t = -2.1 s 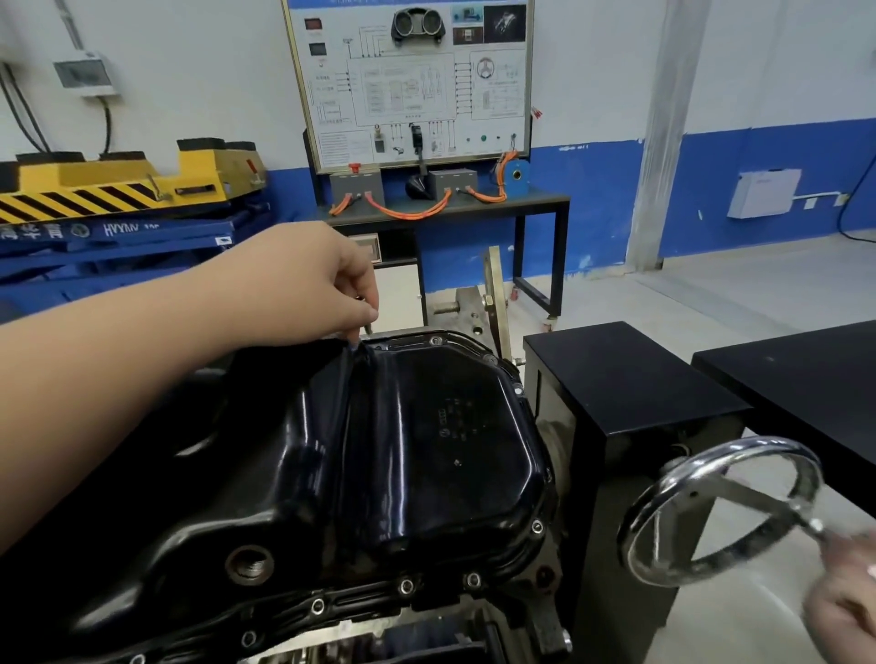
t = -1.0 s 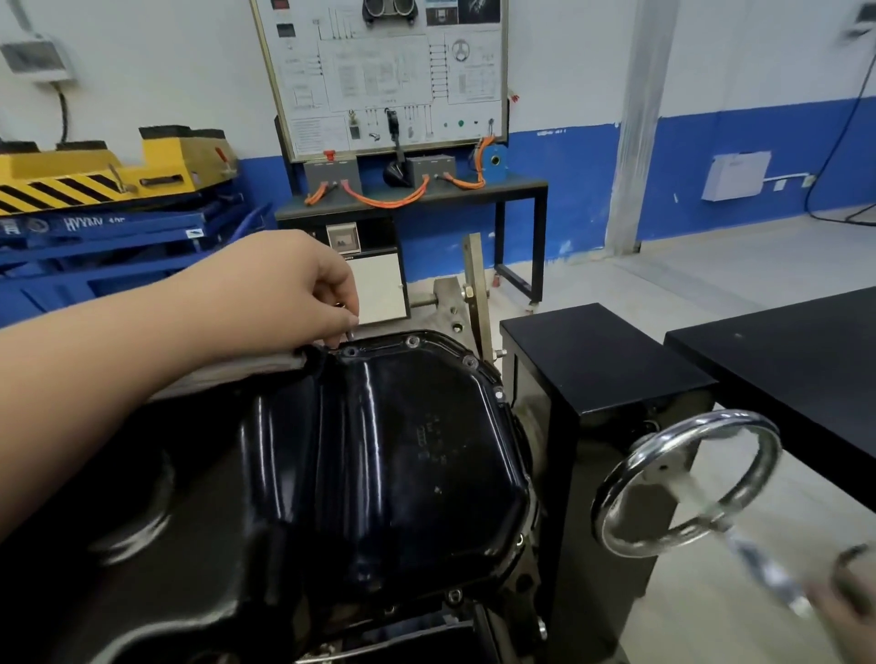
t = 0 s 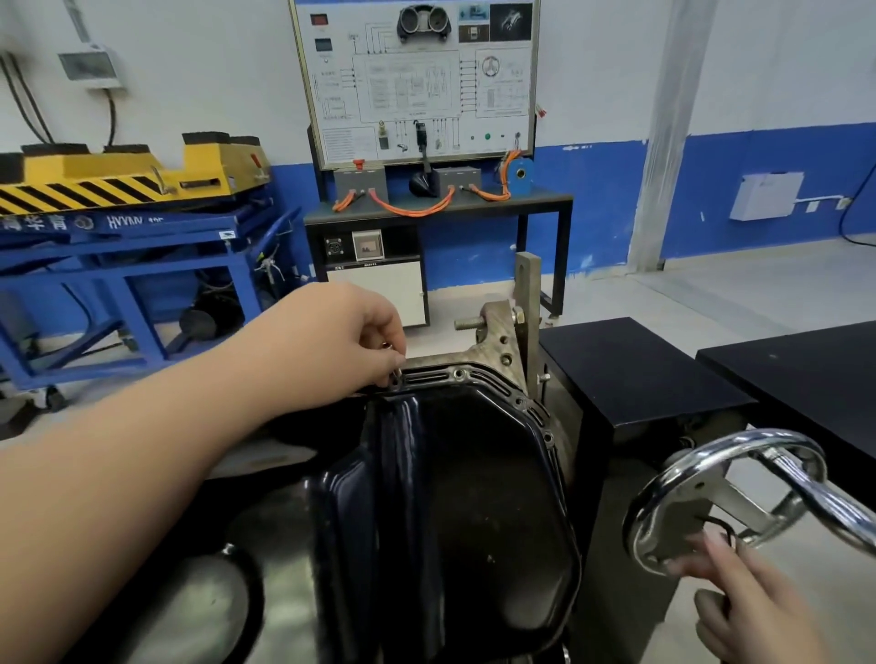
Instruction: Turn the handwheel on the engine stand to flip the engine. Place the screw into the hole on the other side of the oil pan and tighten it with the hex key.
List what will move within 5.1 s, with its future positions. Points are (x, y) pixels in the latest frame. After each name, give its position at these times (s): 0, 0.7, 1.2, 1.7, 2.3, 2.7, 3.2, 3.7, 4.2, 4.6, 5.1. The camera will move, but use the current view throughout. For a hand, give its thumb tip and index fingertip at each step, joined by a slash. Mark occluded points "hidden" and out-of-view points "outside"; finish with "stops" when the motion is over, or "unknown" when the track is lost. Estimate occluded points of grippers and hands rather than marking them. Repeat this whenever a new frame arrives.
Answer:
small socket-head screw: (397, 370) (523, 382) (533, 386) (536, 403) (536, 403) (535, 403) (536, 408) (533, 405) stops
black L-shaped hex key: (725, 545) (741, 570) (731, 590) (746, 512) (632, 425) (627, 420) (615, 426) (598, 435) (605, 433) (613, 425) (621, 415)
left hand: (404, 352)/(406, 362) (524, 376)/(545, 383) (535, 391)/(559, 382) (532, 403)/(565, 381) (532, 404)/(552, 390) (533, 401)/(552, 396) (536, 402)/(547, 403) (525, 384)/(545, 384) (520, 382)/(542, 385) (541, 407)/(558, 404) (541, 405)/(566, 401)
right hand: (702, 528)/(680, 542) (759, 526)/(696, 528) (751, 569)/(707, 550) (771, 520)/(724, 495) (651, 418)/(622, 409) (642, 414)/(613, 409) (635, 430)/(606, 411) (612, 438)/(581, 427) (616, 434)/(591, 420) (607, 415)/(594, 402) (591, 408)/(580, 394)

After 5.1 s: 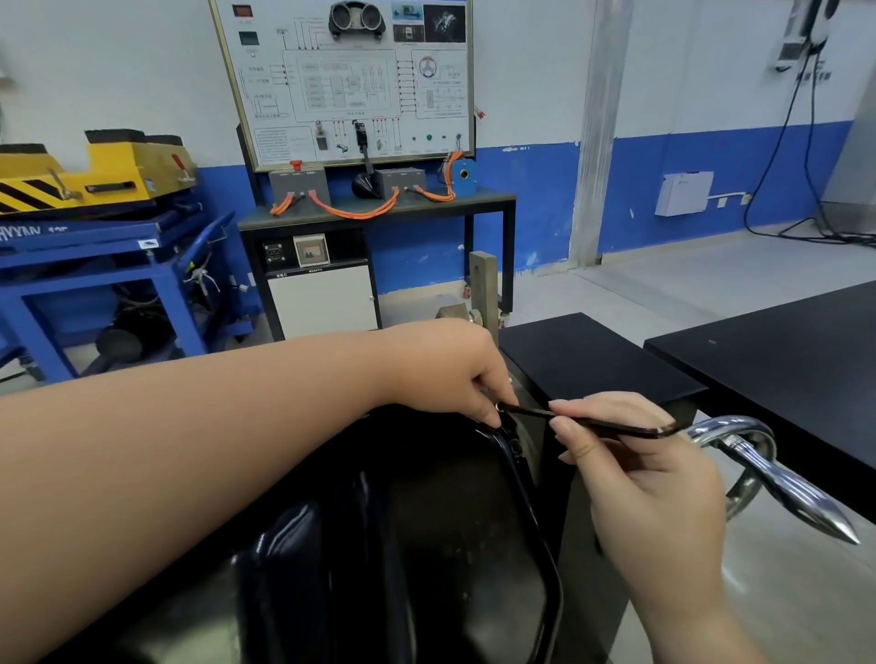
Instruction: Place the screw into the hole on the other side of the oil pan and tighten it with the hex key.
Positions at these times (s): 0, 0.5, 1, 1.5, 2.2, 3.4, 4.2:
black L-shaped hex key: (595, 423) (579, 408) (587, 406) (582, 418) (576, 438) (567, 415) (570, 418)
left hand: (506, 413)/(532, 406) (506, 415)/(521, 414) (510, 417)/(528, 414) (518, 422)/(522, 414) (491, 385)/(509, 388) (504, 418)/(510, 410) (509, 421)/(513, 415)
right hand: (563, 418)/(550, 403) (545, 398)/(544, 377) (523, 400)/(534, 401) (540, 413)/(530, 379) (523, 418)/(524, 403) (523, 403)/(524, 389) (522, 412)/(514, 394)

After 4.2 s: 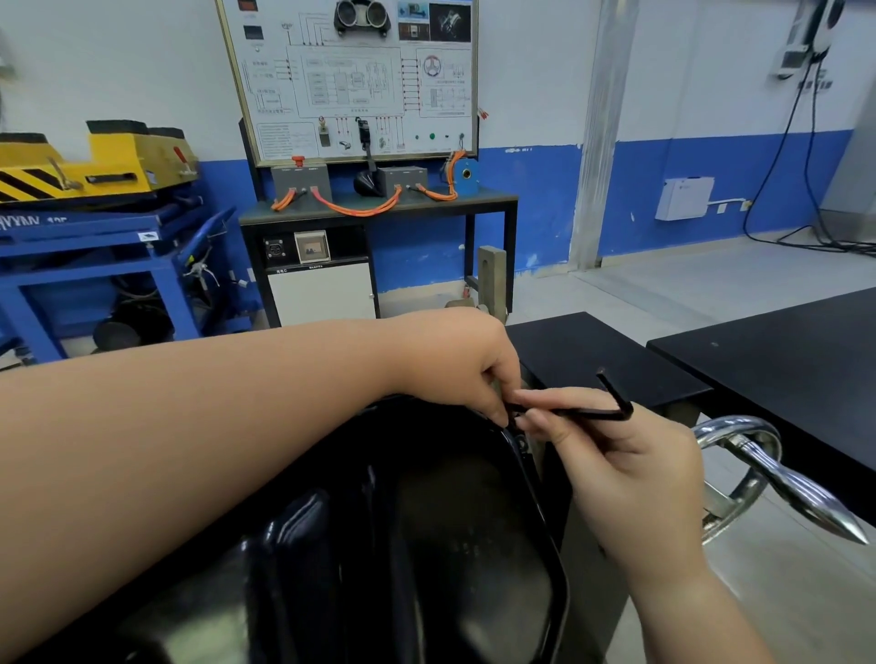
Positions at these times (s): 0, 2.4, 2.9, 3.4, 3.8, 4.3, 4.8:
small socket-head screw: hidden (488, 395) (489, 409) (489, 409) (491, 409) (489, 415) (487, 423)
black L-shaped hex key: (582, 412) (551, 359) (565, 369) (566, 379) (571, 375) (614, 375) (583, 374)
right hand: (533, 405)/(524, 388) (506, 369)/(502, 360) (511, 372)/(510, 379) (511, 389)/(501, 385) (496, 382)/(506, 398) (503, 395)/(531, 432) (530, 382)/(515, 386)

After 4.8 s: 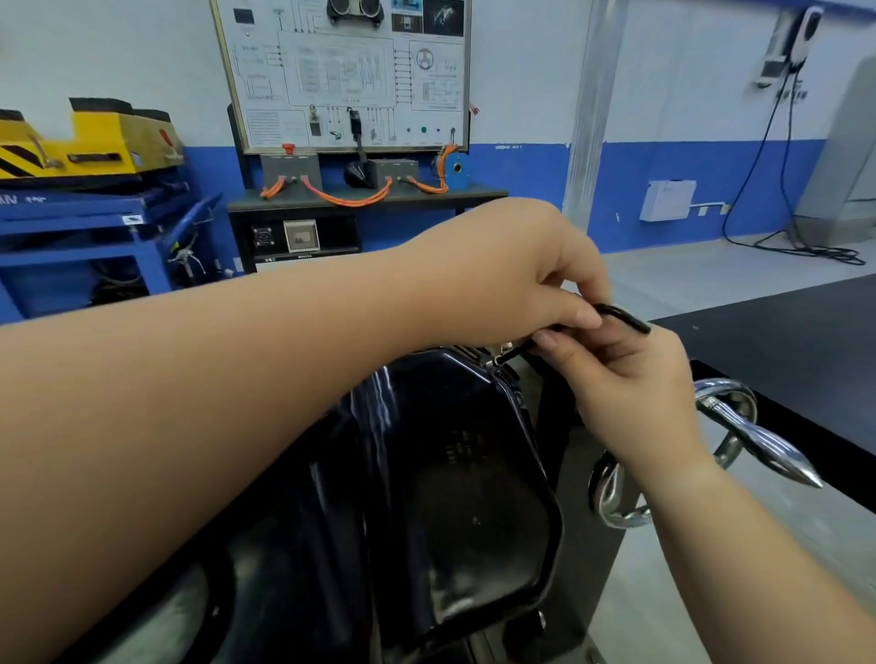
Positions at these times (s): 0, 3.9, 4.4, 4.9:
black L-shaped hex key: (582, 316) (579, 324) (581, 336) (583, 349)
left hand: (601, 309)/(607, 313) (637, 345)/(620, 309) unknown
right hand: (532, 328)/(520, 325) (533, 351)/(544, 375) unknown

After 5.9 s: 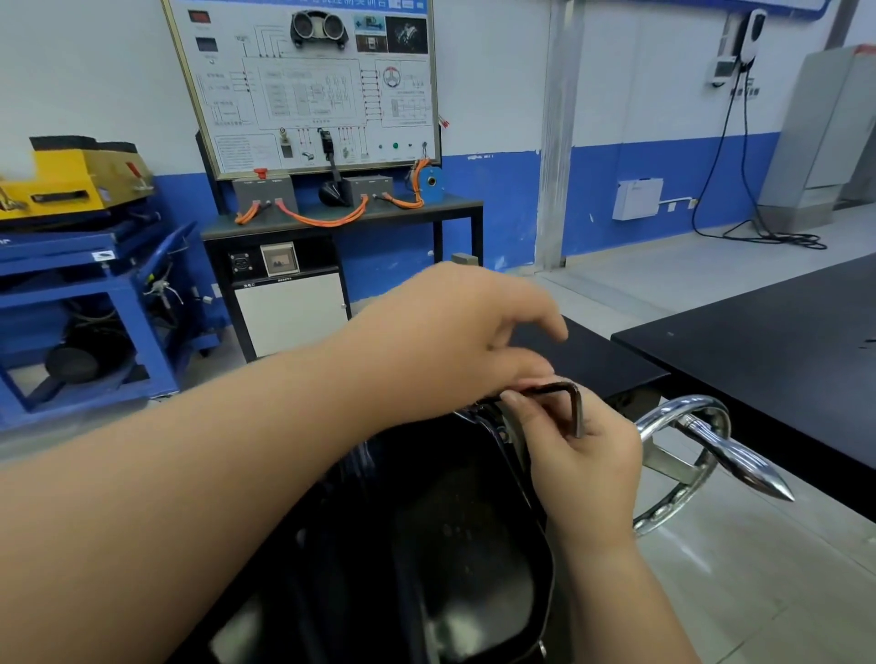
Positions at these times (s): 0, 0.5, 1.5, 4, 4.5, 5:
black L-shaped hex key: (547, 389) (580, 387) (540, 384) (534, 374) (566, 376) (537, 386)
left hand: (560, 357)/(580, 341) (602, 405)/(574, 383) (504, 303)/(518, 293) (555, 390)/(583, 309) unknown
right hand: (503, 388)/(500, 373) (511, 394)/(520, 399) (491, 382)/(504, 378) (492, 385)/(492, 383) (500, 397)/(504, 407) (510, 398)/(496, 387)

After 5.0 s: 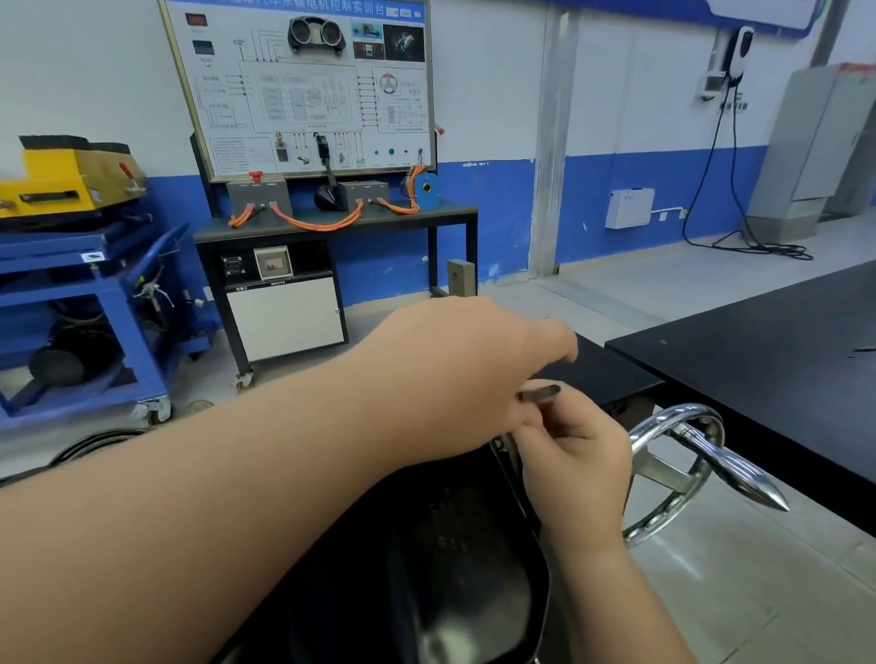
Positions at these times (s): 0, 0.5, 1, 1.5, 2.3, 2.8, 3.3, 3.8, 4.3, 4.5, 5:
black L-shaped hex key: (534, 394) (559, 387) (563, 408) (558, 379) (551, 411) (551, 380) (556, 384) (535, 391) (562, 397) (560, 396) (554, 403)
left hand: (559, 380)/(592, 329) (565, 360)/(605, 365) (552, 380)/(586, 391) (579, 377)/(583, 340) (551, 367)/(590, 385) (554, 397)/(567, 362) (563, 366)/(582, 384) (514, 298)/(524, 299) (577, 385)/(602, 384) (570, 365)/(599, 378) (554, 378)/(586, 363)
right hand: (506, 406)/(492, 394) (513, 400)/(509, 429) (512, 406)/(525, 450) (510, 398)/(517, 419) (505, 400)/(516, 451) (503, 395)/(513, 422) (496, 396)/(493, 399) (483, 388)/(495, 394) (512, 405)/(531, 449) (503, 408)/(484, 424) (512, 402)/(506, 406)

